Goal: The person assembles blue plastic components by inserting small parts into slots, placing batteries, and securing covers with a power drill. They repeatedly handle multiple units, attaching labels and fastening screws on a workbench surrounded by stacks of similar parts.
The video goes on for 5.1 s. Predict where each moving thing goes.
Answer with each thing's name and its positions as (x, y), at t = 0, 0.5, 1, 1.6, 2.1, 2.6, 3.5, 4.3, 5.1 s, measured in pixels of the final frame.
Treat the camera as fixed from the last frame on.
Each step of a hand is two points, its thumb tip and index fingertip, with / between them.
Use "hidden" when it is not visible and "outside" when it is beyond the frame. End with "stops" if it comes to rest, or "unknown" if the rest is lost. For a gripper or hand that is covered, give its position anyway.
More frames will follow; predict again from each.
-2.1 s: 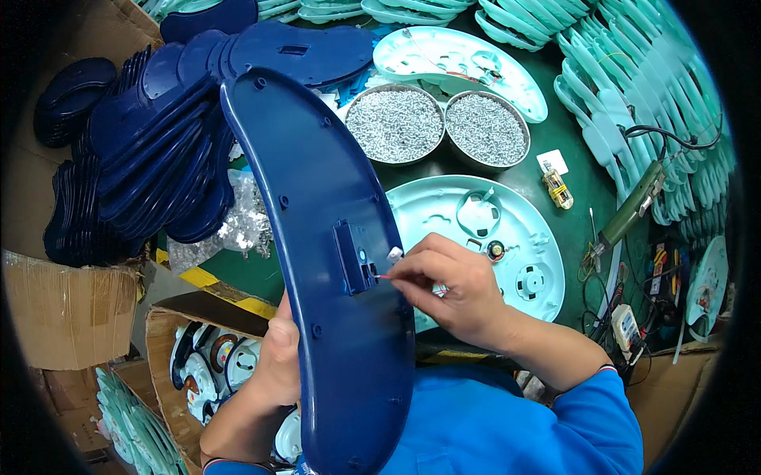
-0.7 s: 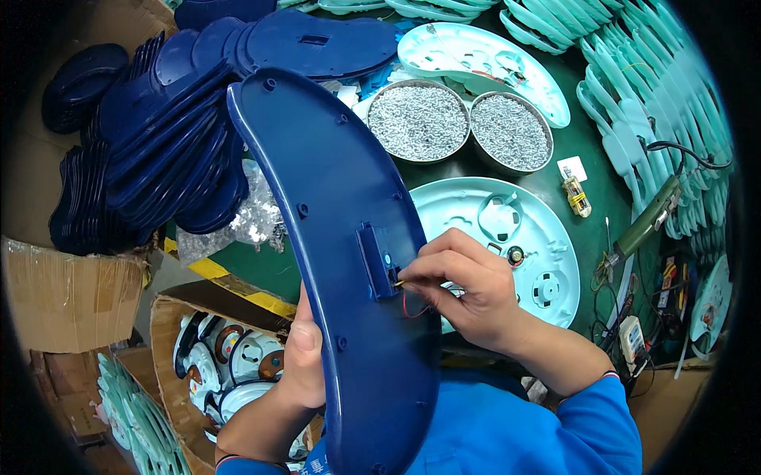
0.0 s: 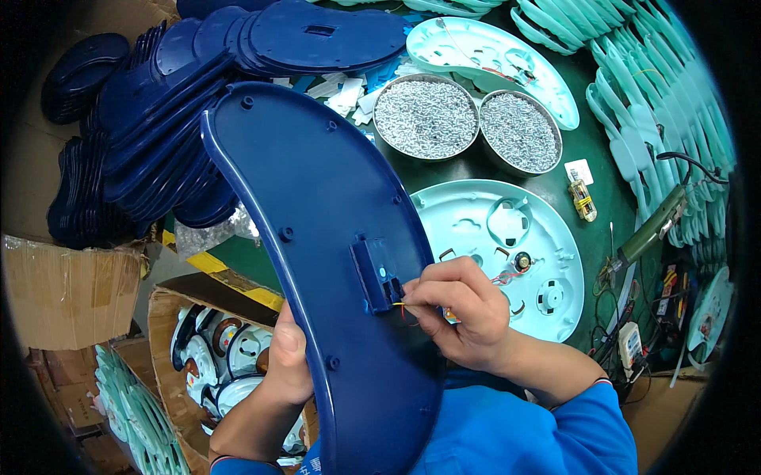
navy kidney-shaped plastic panel: (352, 279) (452, 242) (478, 210) (477, 234) (476, 247) (560, 237) (473, 199) (479, 209) (479, 209)
yellow battery pack: (583, 199) (583, 199) (583, 199) (583, 199) (583, 199) (583, 199) (554, 171) (464, 179) (465, 181)
left hand: (273, 323)/(337, 266) (467, 372)/(459, 275) (337, 204)/(333, 201) (412, 230)/(413, 223) (426, 255)/(337, 148) (472, 248)/(395, 88) (433, 275)/(461, 233) (451, 318)/(467, 325) (451, 323)/(462, 330)
right hand: (406, 311)/(407, 293) (530, 301)/(480, 227) (592, 187)/(503, 179) (554, 199)/(461, 211) (549, 234)/(450, 237) (664, 326)/(483, 233) (548, 192)/(548, 156) (465, 192)/(460, 167) (463, 191)/(458, 164)

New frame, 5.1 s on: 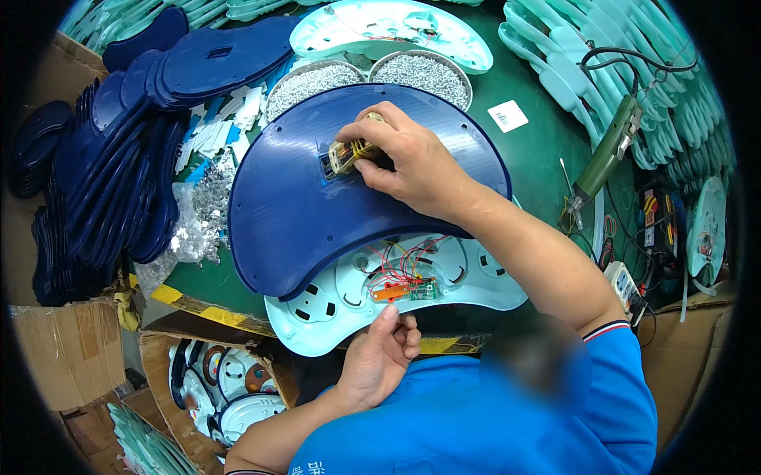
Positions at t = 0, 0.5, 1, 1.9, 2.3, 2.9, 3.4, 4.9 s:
navy kidney-shaped plastic panel: (354, 178) (354, 178) (354, 178) (389, 224) (392, 235) (394, 229) stops
yellow battery pack: (353, 153) (353, 150) (532, 149) stops
light blue battery cover: hidden hidden hidden (269, 152) (269, 152) (256, 152) (388, 233) (388, 224)
left hand: (387, 305)/(407, 311) (459, 372)/(468, 350) (268, 231)/(247, 208) (309, 224)/(271, 220) (313, 181)/(296, 200) (265, 167)/(246, 165) (393, 260)/(371, 192) (388, 248)/(380, 203)
right hand: (360, 165)/(346, 139) (363, 161)/(349, 131) (528, 148)/(538, 137) (469, 191)/(505, 168) (436, 167)/(476, 166) (426, 193)/(433, 156) (412, 224)/(409, 223) (425, 228)/(425, 212)

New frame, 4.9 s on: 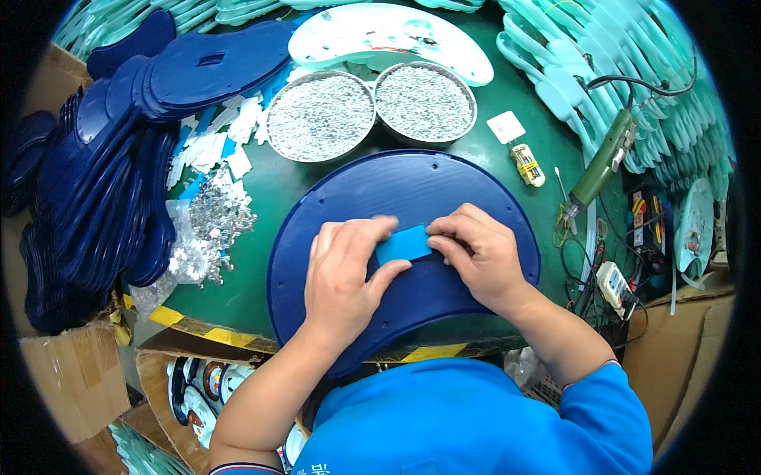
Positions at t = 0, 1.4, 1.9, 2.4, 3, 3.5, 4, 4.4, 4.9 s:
green electric screwdriver: (603, 160) (604, 160) (652, 180) (642, 246) (644, 287) (611, 304) (523, 399) (437, 425) (220, 380)
left hand: (399, 265)/(392, 222) (427, 113)/(422, 108) (432, 241)/(429, 240) (425, 289)/(423, 277) (435, 300)/(433, 288) (433, 310)/(438, 293) (395, 319)/(399, 306) (370, 328)/(370, 317) (370, 295)/(351, 287)
right hand: (434, 244)/(434, 229) (576, 172)/(604, 159) (670, 203)/(631, 145) (679, 312)/(594, 148) (654, 359)/(550, 198) (591, 367)/(495, 262) (587, 432)/(487, 252) (526, 437)/(401, 295) (475, 414)/(322, 179)

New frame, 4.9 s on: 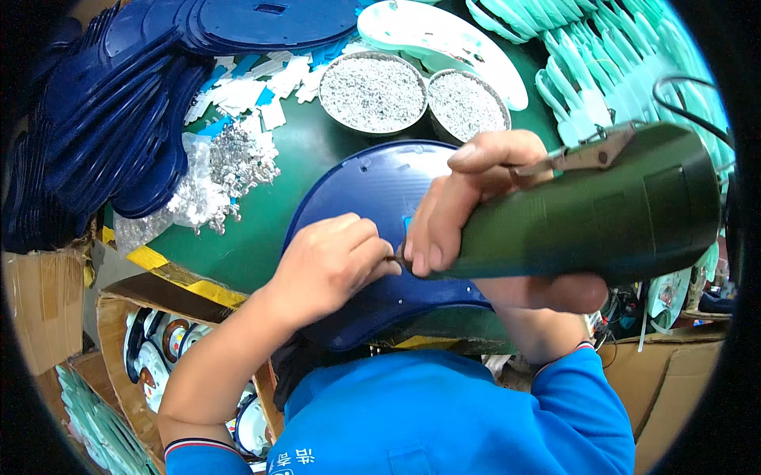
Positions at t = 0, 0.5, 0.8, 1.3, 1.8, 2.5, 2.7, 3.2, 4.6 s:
green electric screwdriver: (571, 216) (476, 74) (493, 71) (479, 68) (527, 78) (580, 109) (580, 105) (617, 129) (606, 189)
left hand: (390, 271)/(375, 259) (354, 191)/(348, 179) (355, 185)/(356, 165) (367, 197)/(367, 150) (383, 193)/(379, 173) (423, 189)/(426, 172) (423, 186)/(422, 169) (381, 111)/(380, 105) (432, 235)/(442, 223)
right hand: (618, 293)/(423, 136) (446, 118)/(383, 84) (520, 97)/(398, 47) (464, 143)/(369, 75) (580, 113)/(436, 44) (633, 154)/(519, 60) (628, 148)/(516, 60) (633, 144)/(550, 81) (610, 240)/(517, 152)

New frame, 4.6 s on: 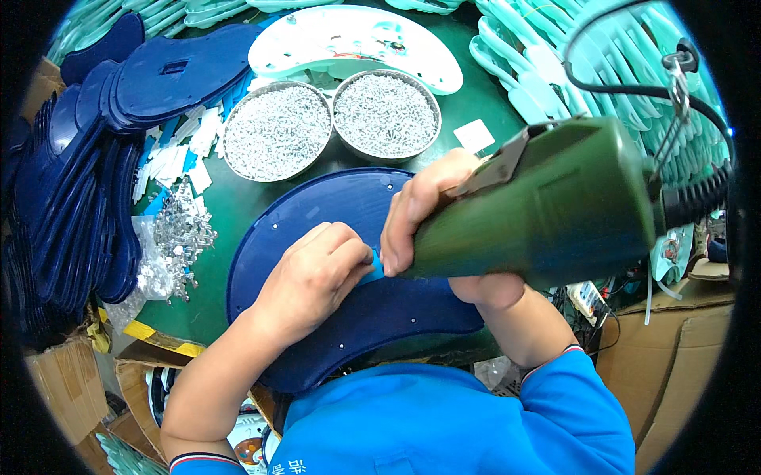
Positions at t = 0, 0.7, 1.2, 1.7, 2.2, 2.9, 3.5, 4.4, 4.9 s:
green electric screwdriver: (535, 211) (661, 195) (661, 183) (664, 280) (648, 276) (589, 167) (481, 148) (49, 377) (82, 374)
left hand: (364, 269)/(369, 256) (462, 244)/(475, 222) (455, 253)/(469, 232) (484, 298)/(504, 279) (458, 303)/(471, 276) (245, 141)/(242, 135) (289, 213)/(284, 208) (258, 320)/(242, 321) (274, 315)/(253, 320)
right hand: (531, 303)/(407, 178) (662, 259)/(567, 139) (639, 239)/(533, 138) (663, 331)/(599, 224) (603, 326)/(525, 242) (557, 206)/(458, 150) (404, 196)/(352, 94) (162, 395)/(159, 208) (177, 377)/(169, 248)

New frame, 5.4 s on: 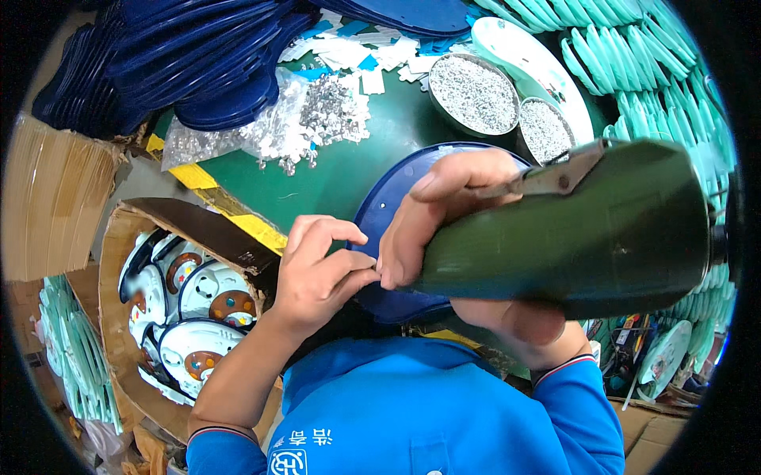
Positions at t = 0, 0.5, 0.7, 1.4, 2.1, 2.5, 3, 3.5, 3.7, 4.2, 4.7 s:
navy kidney-shaped plastic panel: (434, 232) (434, 232) (448, 217) (102, 288) hidden hidden hidden hidden hidden hidden hidden
green electric screwdriver: (565, 235) (511, 256) (523, 271) (630, 249) (649, 245) stops
navy kidney-shaped plastic panel: hidden hidden hidden hidden outside outside hidden (137, 0) (118, 75) (207, 100) (190, 120)
mint plastic shell with wiring: (537, 71) (537, 71) (537, 71) (537, 71) (537, 71) (535, 70) (543, 74) (542, 76) (558, 79) (474, 231) (488, 224)
left hand: (372, 273)/(367, 260) (378, 293)/(350, 248) (383, 285)/(356, 263) (39, 287)/(42, 234) outside (226, 5)/outside unknown
right hand: (557, 358)/(405, 175) (475, 368)/(372, 224) (554, 351)/(461, 194) (642, 239)/(636, 229) (583, 152)/(592, 132) (555, 114)/(557, 111) (567, 150)/(572, 127) (561, 159)/(566, 124) (586, 151)/(591, 140) (520, 317)/(523, 291) (379, 215)/(384, 198)

